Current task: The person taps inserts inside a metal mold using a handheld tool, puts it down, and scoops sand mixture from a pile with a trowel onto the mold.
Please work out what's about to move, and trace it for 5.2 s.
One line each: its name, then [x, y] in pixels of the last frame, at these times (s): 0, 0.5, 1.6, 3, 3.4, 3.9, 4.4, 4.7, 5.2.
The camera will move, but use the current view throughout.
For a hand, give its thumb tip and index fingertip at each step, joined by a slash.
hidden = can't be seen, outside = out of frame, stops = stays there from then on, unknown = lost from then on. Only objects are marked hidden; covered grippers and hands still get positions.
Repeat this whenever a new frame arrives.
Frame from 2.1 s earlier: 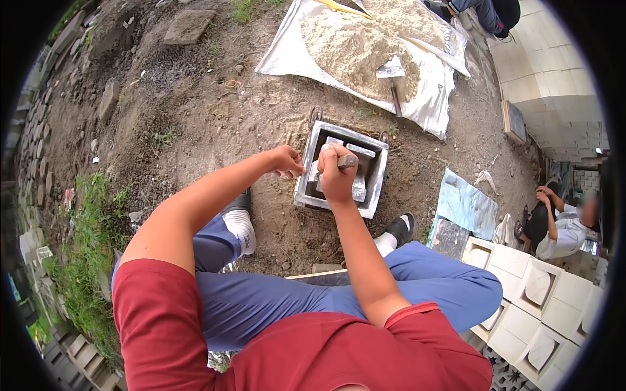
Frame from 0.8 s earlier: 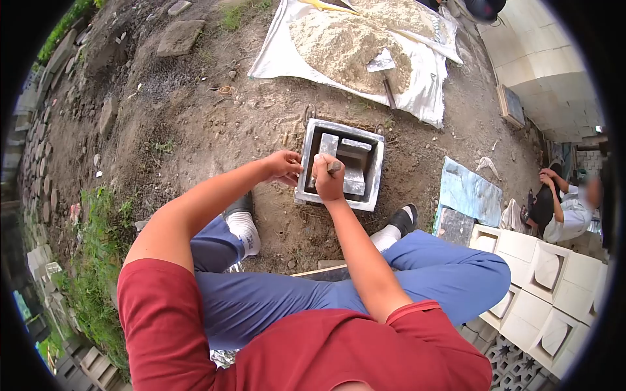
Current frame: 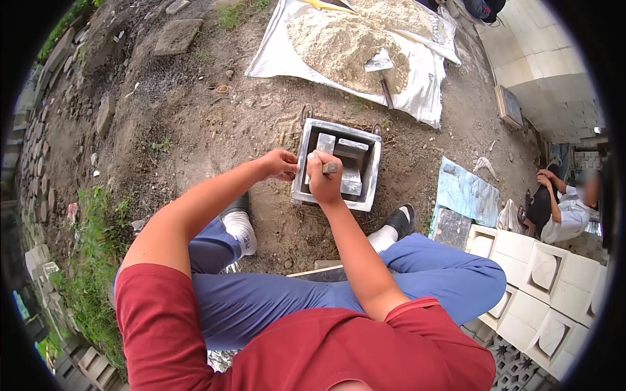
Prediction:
metal tamping tool with flat head: [326, 170] [328, 162] [324, 167] [328, 148] [317, 159] [326, 149] [322, 152] [326, 139] [327, 140]
left hand: [299, 167]/[300, 166] [300, 167]/[300, 167] [299, 168]/[296, 162] [300, 169]/[296, 165] [300, 167]/[296, 163] [300, 169]/[295, 165] [300, 169]/[295, 166] [299, 170]/[294, 163] [297, 172]/[290, 157]
right hand: [312, 154]/[317, 172] [312, 147]/[316, 167] [307, 156]/[310, 169] [317, 135]/[319, 150] [305, 145]/[310, 156] [316, 134]/[318, 149] [308, 139]/[311, 153] [312, 125]/[314, 138] [313, 128]/[315, 144]

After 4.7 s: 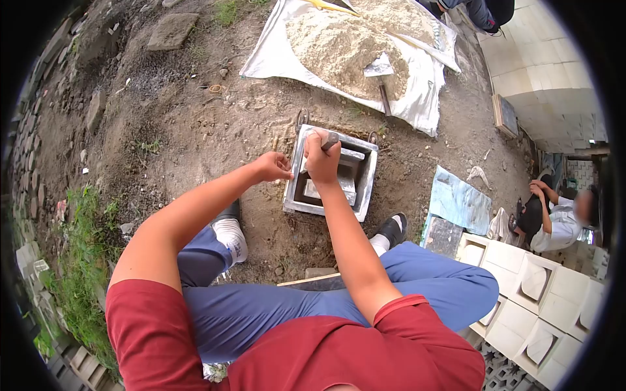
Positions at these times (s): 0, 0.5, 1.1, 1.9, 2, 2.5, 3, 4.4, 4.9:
metal tamping tool with flat head: [323, 151] [325, 152] [319, 174] [315, 175] [318, 174] [333, 179] [347, 190] [326, 212] [323, 211]
right hand: [309, 134]/[311, 148] [310, 139]/[312, 156] [303, 161]/[306, 175] [298, 162]/[301, 180] [301, 164]/[301, 179] [356, 165]/[338, 168] [390, 202]/[350, 192] [313, 207]/[322, 218] [312, 205]/[314, 211]

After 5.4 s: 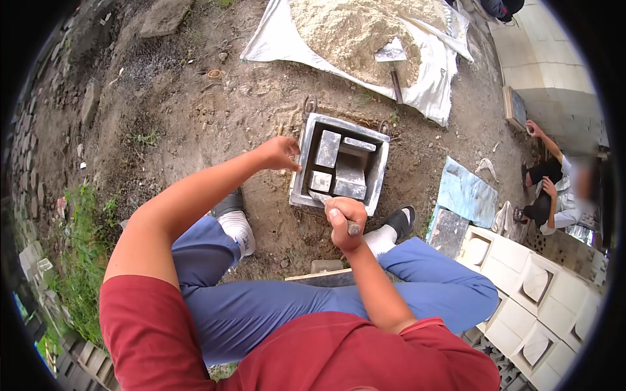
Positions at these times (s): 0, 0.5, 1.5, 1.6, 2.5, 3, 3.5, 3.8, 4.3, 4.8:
metal tamping tool with flat head: [338, 215] [333, 208] [331, 209] [326, 206] [332, 214] [332, 211] [337, 206] [353, 203] [364, 207] [370, 202]
right hand: [330, 212]/[332, 217] [321, 197]/[324, 206] [317, 193]/[323, 205] [310, 194]/[318, 205] [315, 202]/[326, 214] [317, 198]/[325, 210] [322, 194]/[327, 206] [351, 187]/[358, 204] [375, 193]/[380, 214] [414, 178]/[395, 201]

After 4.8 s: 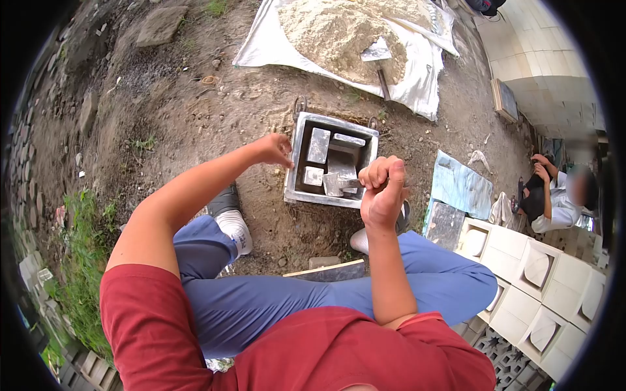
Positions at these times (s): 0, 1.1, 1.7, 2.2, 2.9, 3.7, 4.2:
metal tamping tool with flat head: [358, 185] [353, 188] [343, 189] [347, 186] [360, 187] [336, 204] [324, 200]
right hand: [398, 159]/[383, 183] [343, 171]/[341, 190] [332, 173]/[336, 190] [337, 169]/[340, 188] [377, 169]/[367, 188] [340, 210]/[349, 214] [317, 202]/[326, 205]

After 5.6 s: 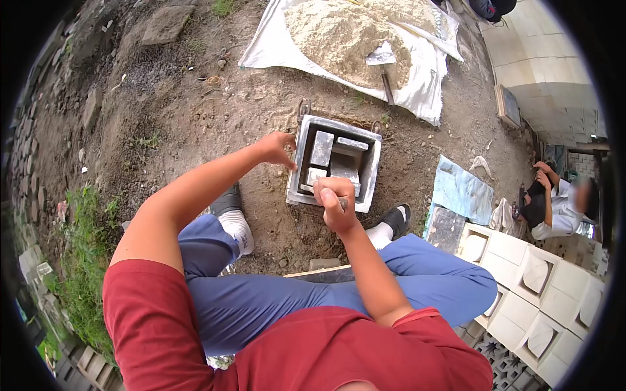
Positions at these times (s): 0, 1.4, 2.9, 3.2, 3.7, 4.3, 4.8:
metal tamping tool with flat head: [330, 195] [329, 195] [322, 168] [321, 175] [320, 168] [328, 158] [324, 171]
right hand: [320, 192]/[326, 200] [315, 194]/[322, 204] [322, 150]/[312, 163] [308, 160]/[308, 175] [309, 151]/[312, 170] [323, 135]/[321, 157] [316, 153]/[314, 168]

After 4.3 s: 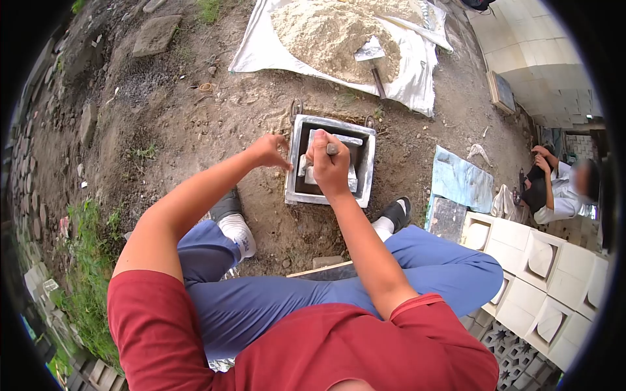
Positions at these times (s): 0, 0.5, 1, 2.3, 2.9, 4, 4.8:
metal tamping tool with flat head: [321, 155] [318, 168] [306, 170] [309, 171] [307, 171] [313, 182] [308, 177]
left hand: [287, 168]/[284, 148] [288, 171]/[277, 151] [288, 168]/[281, 143] [289, 170]/[281, 146] [288, 166]/[283, 143] [290, 171]/[273, 137] [289, 170]/[272, 134]
right hand: [315, 133]/[314, 154] [309, 151]/[308, 166] [293, 156]/[298, 170] [298, 157]/[301, 172] [295, 155]/[298, 173] [300, 165]/[302, 182] [302, 160]/[305, 178]

